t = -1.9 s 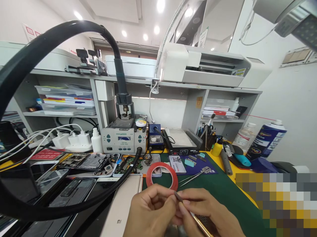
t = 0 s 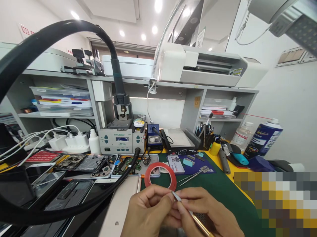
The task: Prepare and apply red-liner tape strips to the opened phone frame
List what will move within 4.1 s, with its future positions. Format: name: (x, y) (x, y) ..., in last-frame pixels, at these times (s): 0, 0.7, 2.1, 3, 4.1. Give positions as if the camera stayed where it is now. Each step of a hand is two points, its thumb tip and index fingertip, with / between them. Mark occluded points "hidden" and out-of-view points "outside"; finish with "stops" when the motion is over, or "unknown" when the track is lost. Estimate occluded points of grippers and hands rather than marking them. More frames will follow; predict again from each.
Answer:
gold-handled craft knife: (193, 217) (194, 218) (213, 208) (228, 187) (219, 192)
left hand: (181, 192)/(177, 200) (180, 191)/(177, 200) (177, 188)/(176, 194) (172, 196)/(170, 203) (174, 189)/(172, 191)
right hand: (185, 205)/(184, 208) (186, 207)/(185, 210) (183, 192)/(185, 192) (195, 174)/(192, 175) (191, 192)/(187, 192)

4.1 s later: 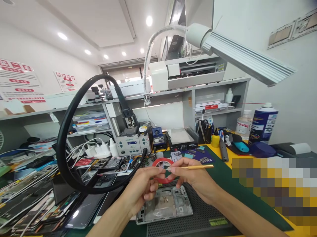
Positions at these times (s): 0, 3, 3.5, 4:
gold-handled craft knife: (192, 167) (193, 158) (199, 167) (193, 164)
right hand: (171, 167)/(172, 170) (186, 161)/(189, 162) (199, 158)/(200, 157) (202, 160)/(204, 157)

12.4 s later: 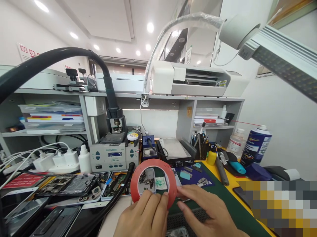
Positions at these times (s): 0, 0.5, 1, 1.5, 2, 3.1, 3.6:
roll of red-liner tape: hidden (154, 187) (152, 189) (152, 192) (152, 205) hidden hidden
right hand: (185, 202)/(180, 191) (185, 203)/(180, 202) (186, 203)/(181, 206) (182, 203)/(176, 199) (182, 205)/(173, 201) (184, 183)/(181, 181) (198, 148)/(198, 145)

